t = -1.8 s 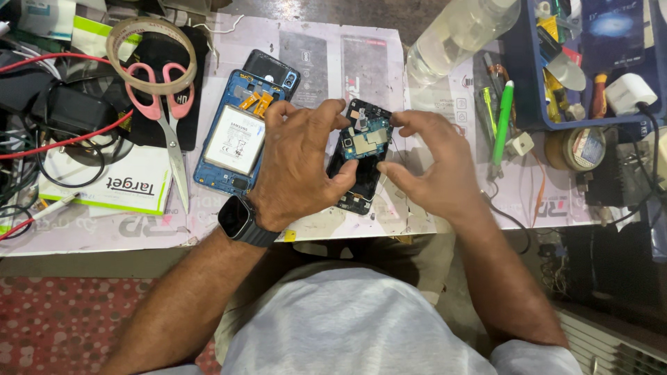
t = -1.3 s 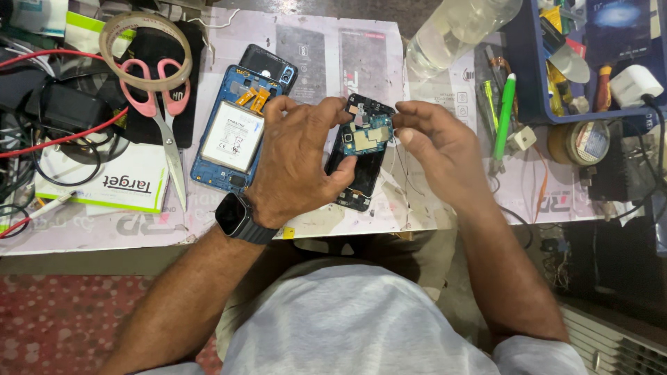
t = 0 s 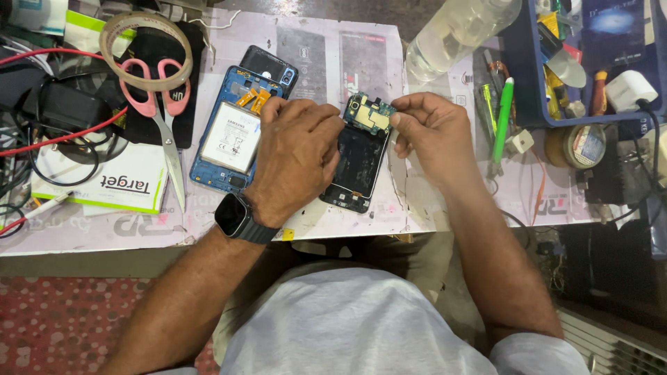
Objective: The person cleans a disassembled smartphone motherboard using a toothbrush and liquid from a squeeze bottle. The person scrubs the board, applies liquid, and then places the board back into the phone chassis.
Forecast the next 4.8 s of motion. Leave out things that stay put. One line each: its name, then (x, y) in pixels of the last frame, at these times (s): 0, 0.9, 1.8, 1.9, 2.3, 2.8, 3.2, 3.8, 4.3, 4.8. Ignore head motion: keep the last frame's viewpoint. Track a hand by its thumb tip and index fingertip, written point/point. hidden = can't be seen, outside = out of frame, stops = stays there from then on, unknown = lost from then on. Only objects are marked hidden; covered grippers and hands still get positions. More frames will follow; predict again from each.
left hand: (332, 145)/(340, 126) (339, 153)/(338, 148) (341, 151)/(337, 146) (341, 151)/(337, 146) (340, 153)/(338, 144) (341, 154)/(335, 147) (342, 154)/(335, 149) (344, 162)/(337, 147) (342, 163)/(333, 151) (347, 165)/(332, 151)
right hand: (393, 118)/(391, 109) (394, 113)/(392, 101) (391, 115)/(391, 102) (391, 116)/(391, 103) (389, 115)/(387, 98) (390, 115)/(388, 99) (385, 116)/(385, 99) (376, 120)/(382, 101) (367, 136)/(385, 107) (385, 118)/(390, 105)

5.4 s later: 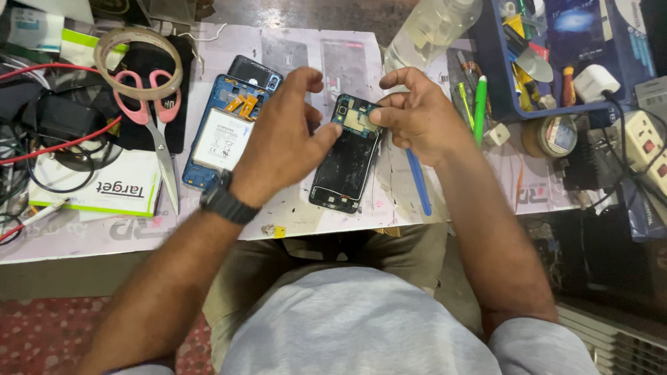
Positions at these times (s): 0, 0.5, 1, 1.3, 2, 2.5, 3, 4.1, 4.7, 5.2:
left hand: (335, 132)/(318, 86) (337, 125)/(342, 96) (340, 128)/(346, 104) (340, 125)/(347, 104) (347, 123)/(345, 117) (343, 118)/(344, 110) (343, 118)/(340, 108) (342, 111)/(336, 102) stops
right hand: (376, 115)/(384, 86) (358, 143)/(363, 101) (362, 137)/(367, 93) (367, 125)/(364, 102) (369, 122)/(360, 114) (370, 144)/(356, 116) (365, 157)/(357, 115) (367, 175)/(357, 135) (368, 188)/(358, 141) (368, 166)/(360, 146)

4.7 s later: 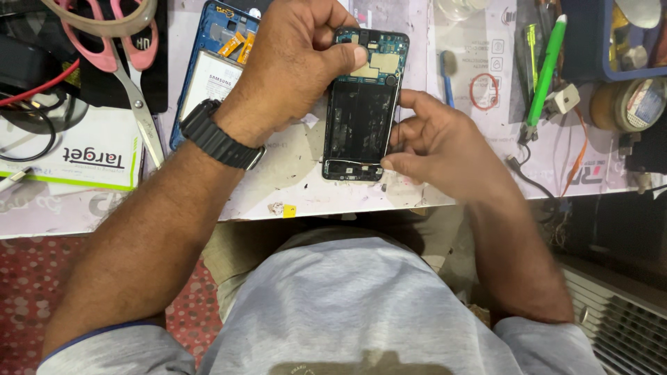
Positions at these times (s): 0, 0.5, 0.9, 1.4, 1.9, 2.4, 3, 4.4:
blue-green phone motherboard: (373, 57) (378, 59) (385, 58) (389, 61) (378, 64) (373, 63) (369, 60) (360, 69)
black phone chassis: (364, 106) (362, 114) (366, 115) (369, 116) (362, 123) (359, 125) (355, 126) (350, 128)
left hand: (361, 55)/(355, 44) (363, 63)/(361, 45) (364, 61)/(364, 45) (368, 64)/(372, 49) (381, 86)/(378, 60) (386, 94)/(378, 62) (387, 89)/(370, 68) (380, 93)/(363, 70)
right hand: (387, 162)/(380, 99) (391, 136)/(383, 107) (393, 126)/(392, 126) (401, 112)/(393, 119) (395, 118)/(389, 126) (392, 120)/(388, 128) (393, 127)/(377, 124) (374, 179)/(371, 136)

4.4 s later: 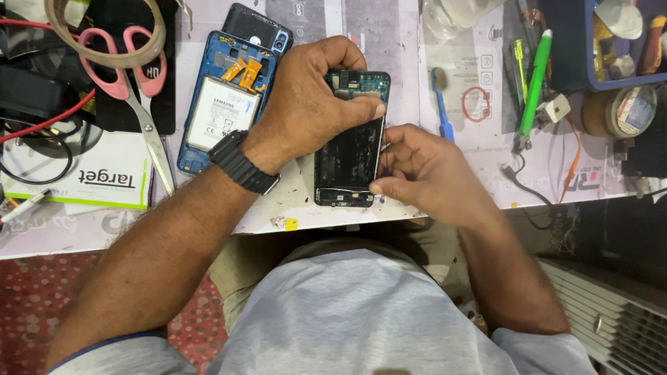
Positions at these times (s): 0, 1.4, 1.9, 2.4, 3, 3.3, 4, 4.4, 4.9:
blue-green phone motherboard: (357, 89) (366, 95) (345, 94) stops
black phone chassis: (350, 141) (357, 140) (356, 142) (353, 144) (350, 123) (341, 125) (330, 127) stops
left hand: (378, 107)/(361, 86) (340, 111)/(362, 66) (352, 120)/(373, 95) (353, 126)/(368, 104) (343, 190)/(353, 174) (360, 204)/(348, 175) (348, 198)/(346, 177) (352, 199)/(354, 167) (351, 203)/(352, 173)
right hand: (376, 188)/(371, 147) (384, 183)/(389, 123) (397, 171)/(392, 142) (388, 187)/(378, 160) (393, 196)/(382, 178) (383, 196)/(368, 177) (381, 178)/(361, 158) (379, 179)/(360, 155) (383, 163)/(364, 138)

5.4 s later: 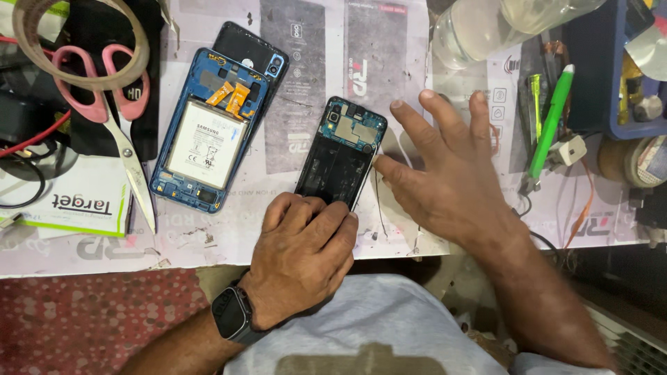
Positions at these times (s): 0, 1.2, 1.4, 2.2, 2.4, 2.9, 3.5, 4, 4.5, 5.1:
black phone chassis: (338, 164) (343, 160) (346, 161) stops
left hand: (349, 249)/(354, 219) (350, 246)/(354, 225) (351, 246)/(351, 229) (350, 246)/(350, 229) (349, 248)/(351, 232) (346, 247)/(349, 222) (349, 247)/(347, 234) stops
right hand: (388, 183)/(378, 163) (383, 216)/(374, 202) (384, 215)/(372, 202) (378, 228)/(369, 214) (374, 229)/(372, 215) (376, 227)/(371, 209) (370, 235)/(367, 223) (369, 239)/(363, 228) (370, 231)/(369, 228) (384, 214)/(378, 201)

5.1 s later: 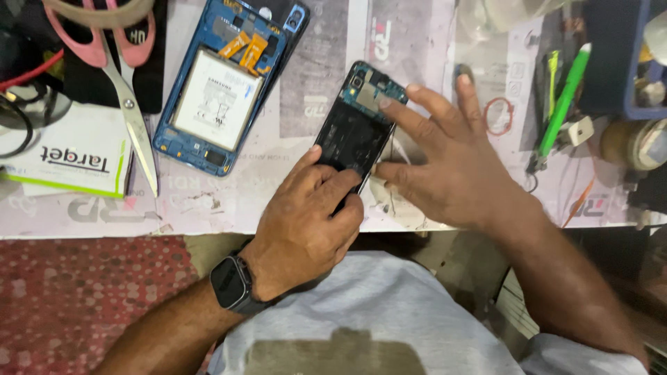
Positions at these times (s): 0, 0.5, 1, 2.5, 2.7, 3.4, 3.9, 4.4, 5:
black phone chassis: (354, 131) (359, 129) (362, 128) (361, 118) stops
left hand: (356, 221)/(357, 205) (359, 220)/(359, 202) (360, 220)/(361, 204) (297, 212)/(293, 194) (298, 213)/(289, 208) (304, 213)/(287, 241) (307, 199)/(287, 230) (309, 206)/(287, 234) (299, 199)/(272, 229)
right hand: (391, 189)/(386, 174) (411, 154)/(407, 138) (423, 146)/(416, 122) (402, 128)/(399, 106) (430, 106)/(424, 97) (471, 157)/(492, 153) (465, 125)/(475, 123) (446, 138)/(453, 124) (440, 105)/(449, 101)

